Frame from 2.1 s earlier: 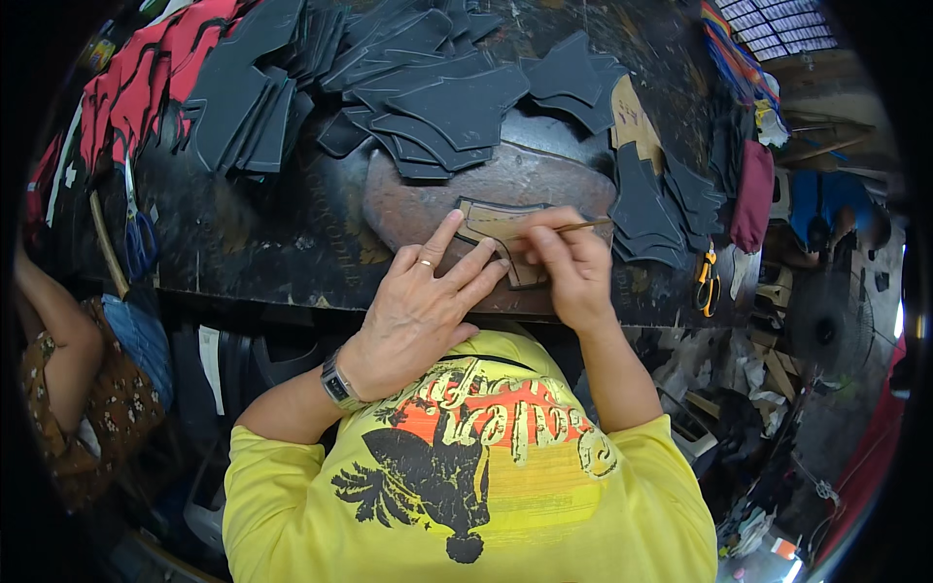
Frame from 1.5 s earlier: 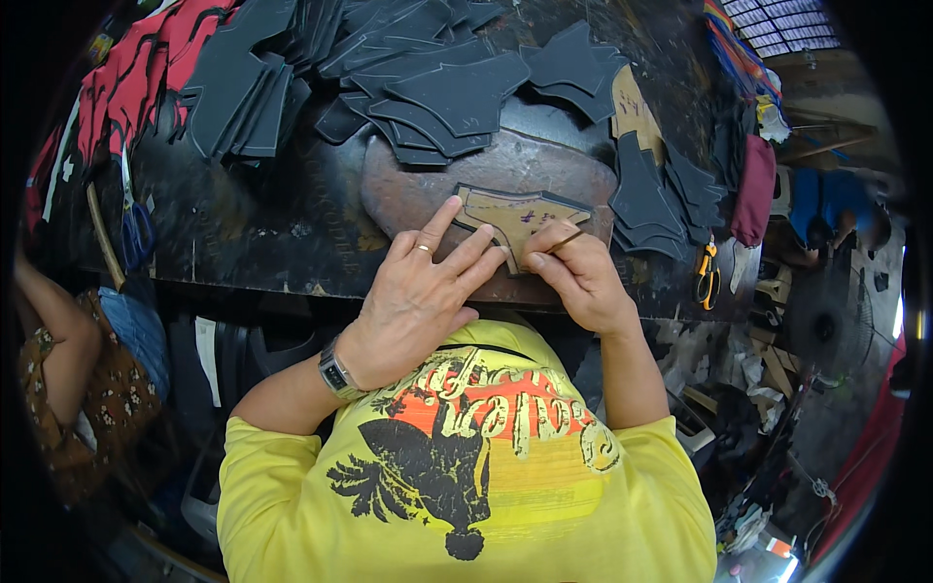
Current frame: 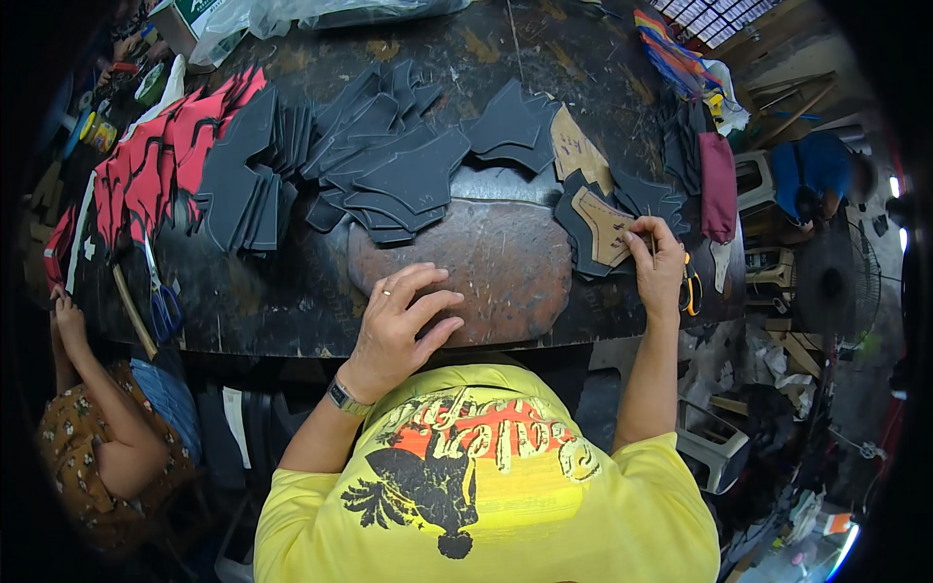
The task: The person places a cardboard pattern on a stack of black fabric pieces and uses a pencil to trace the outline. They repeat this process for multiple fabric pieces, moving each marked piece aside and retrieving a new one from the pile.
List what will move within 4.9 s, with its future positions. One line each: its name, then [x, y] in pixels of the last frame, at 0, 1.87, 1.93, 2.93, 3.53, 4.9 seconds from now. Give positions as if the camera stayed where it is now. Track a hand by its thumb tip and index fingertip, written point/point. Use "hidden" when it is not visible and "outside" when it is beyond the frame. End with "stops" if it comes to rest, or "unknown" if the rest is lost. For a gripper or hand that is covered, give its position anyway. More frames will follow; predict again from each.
brown cardboard pattern: [604, 227] [473, 255] [475, 256] [545, 229] [587, 202] [457, 289]
thin pencil: [652, 242] [522, 257] [523, 261] [586, 239] [633, 220] [523, 270]
black fabric piece: [507, 120] [507, 120] [507, 120] [513, 116] [472, 282] [458, 291]
left hand: [454, 327]/[454, 297] [375, 17]/[366, 8] [397, 33]/[394, 17] [494, 148]/[499, 110] [435, 298]/[453, 277] [406, 296]/[409, 277]
right hand: [628, 234]/[631, 229] [510, 252]/[505, 246] [513, 254]/[507, 248] [575, 232]/[571, 227] [613, 226]/[619, 217] [490, 272]/[497, 258]

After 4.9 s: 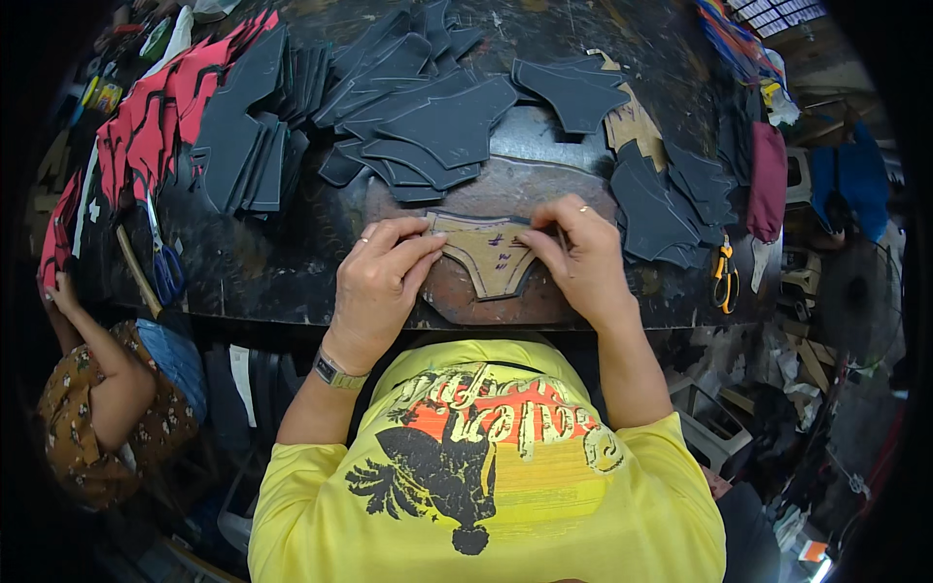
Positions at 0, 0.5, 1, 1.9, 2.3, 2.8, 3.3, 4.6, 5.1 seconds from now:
thin pencil: [563, 238] [568, 235] [569, 235] [565, 236] [566, 236] [592, 240] [588, 236] [581, 233] [576, 224]
black fabric piece: [488, 254] [492, 245] [492, 245] [492, 245] [496, 243] stops
left hand: [429, 255]/[435, 234] [435, 250]/[439, 229] [439, 250]/[440, 231] [480, 306]/[476, 235] [478, 293]/[491, 237] [482, 290]/[492, 233] [481, 285]/[502, 235] [481, 284]/[507, 232] [483, 282]/[512, 233]
right hand: [526, 235]/[535, 220] [543, 236]/[546, 223] [543, 234]/[547, 224] [542, 233]/[547, 224] [541, 232]/[546, 222] [563, 231]/[564, 219] [568, 232]/[565, 222] [562, 224]/[561, 215] [572, 218]/[563, 205]

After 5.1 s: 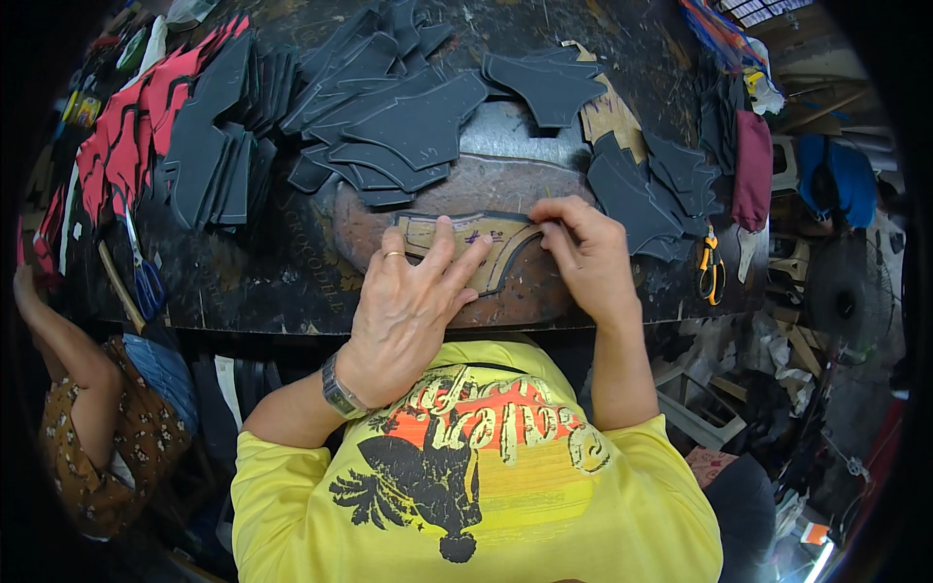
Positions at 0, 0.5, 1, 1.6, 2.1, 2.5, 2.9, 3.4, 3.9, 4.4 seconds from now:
thin pencil: [553, 228] [546, 219] [535, 220] [561, 227] [586, 236] [576, 225] [557, 237] [549, 254] [545, 199] [521, 212]
left hand: [459, 290]/[487, 239] [463, 290]/[485, 238] [463, 292]/[486, 225] [465, 292]/[481, 229] [464, 291]/[478, 229] [464, 290]/[478, 229] [463, 289]/[478, 229] [464, 287]/[479, 229] [467, 290]/[475, 232] [462, 317]/[459, 257]
right hand: [549, 220]/[539, 208] [521, 216]/[512, 205] [505, 218]/[509, 213] [538, 224]/[539, 222] [561, 231]/[553, 217] [549, 226]/[546, 221] [539, 233]/[536, 226] [514, 264]/[511, 259] [522, 203]/[514, 201] [490, 216]/[492, 211]

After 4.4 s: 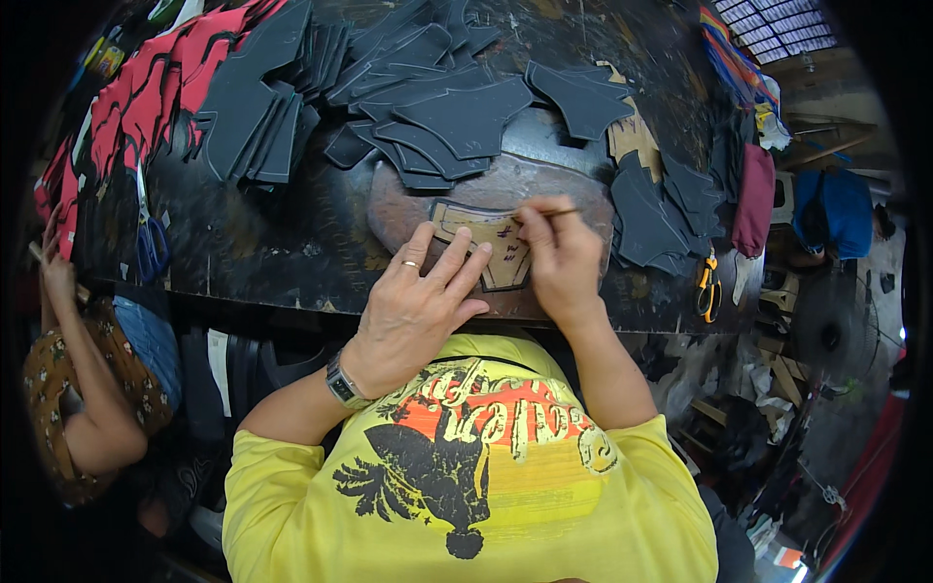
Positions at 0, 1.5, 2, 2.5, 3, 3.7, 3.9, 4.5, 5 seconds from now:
brown cardboard pattern: [496, 242] [489, 240] [491, 241] [491, 241] [491, 238] [498, 237] [498, 236] [496, 239] [575, 239]
thin pencil: [548, 214] [499, 207] [506, 195] [528, 208] [535, 205] [535, 250] [522, 267] [587, 237] [664, 248]
black fabric piece: [496, 240] [488, 238] [490, 240] [490, 240] [491, 237] [498, 236] [497, 235] [497, 238] [576, 243]
left hand: [478, 309]/[483, 250] [478, 313]/[477, 254] [480, 312]/[482, 250] [472, 312]/[476, 250] [459, 304]/[468, 257] [460, 302]/[472, 253] [461, 302]/[472, 253] [455, 297]/[469, 251] [449, 282]/[461, 234]
right hand: [518, 214]/[521, 210] [466, 212]/[461, 204] [478, 205]/[471, 198] [495, 216]/[488, 211] [497, 225]/[493, 221] [503, 265]/[494, 259] [501, 285]/[500, 279] [538, 248]/[519, 229] [616, 245]/[629, 242]

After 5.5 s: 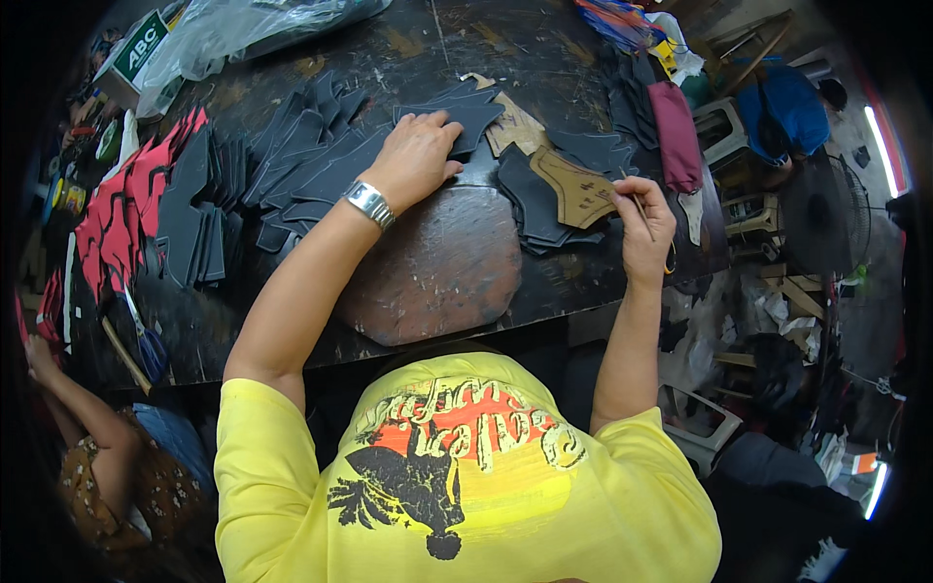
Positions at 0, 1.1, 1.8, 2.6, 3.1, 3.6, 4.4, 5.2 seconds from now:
brown cardboard pattern: [577, 189] [433, 287] [427, 283] stops
thin pencil: [639, 208] [498, 265] [484, 274] [484, 274] [513, 267] [503, 272] [499, 271] [526, 255]
black fabric piece: [464, 117] [419, 278] [419, 277] [424, 278] [428, 280] [426, 279] [426, 275] [432, 273]
left hand: [454, 160]/[454, 134] [388, 302]/[383, 280] [373, 284]/[376, 259] [412, 331]/[410, 289] [417, 332]/[418, 294] [419, 331]/[416, 295] [412, 323]/[441, 280] [405, 321]/[445, 274]
right hand: [617, 195]/[618, 186] [474, 265]/[470, 257] [463, 267]/[461, 254] [464, 270]/[460, 257] [492, 264]/[485, 255] [486, 268]/[478, 256] [485, 263]/[475, 254] [499, 247]/[481, 218]

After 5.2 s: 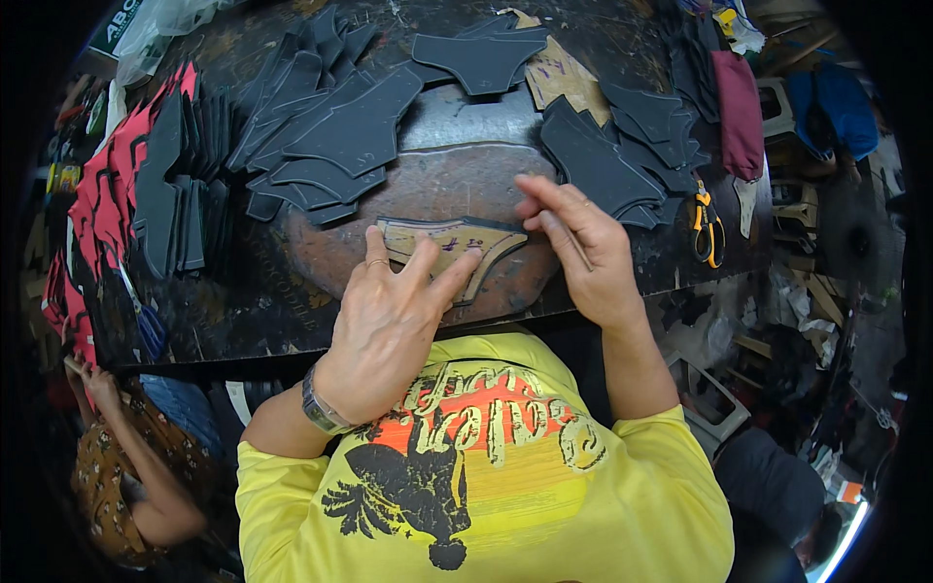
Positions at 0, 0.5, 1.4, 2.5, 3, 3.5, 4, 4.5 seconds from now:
thin pencil: [569, 236] [525, 235] [521, 246] [565, 225] [562, 229] [588, 222] [535, 256] [536, 281]
left hand: [419, 300]/[469, 248] [423, 302]/[468, 248] [435, 296]/[463, 250] [441, 296]/[461, 241] [445, 295]/[465, 241] [443, 289]/[460, 242] [439, 283]/[450, 247] [445, 295]/[466, 240]
right hand: [536, 221]/[517, 186] [492, 228]/[487, 219] [498, 240]/[492, 238] [534, 232]/[529, 223] [540, 229]/[534, 222] [553, 229]/[546, 220] [515, 247]/[507, 238] [505, 271]/[493, 265]

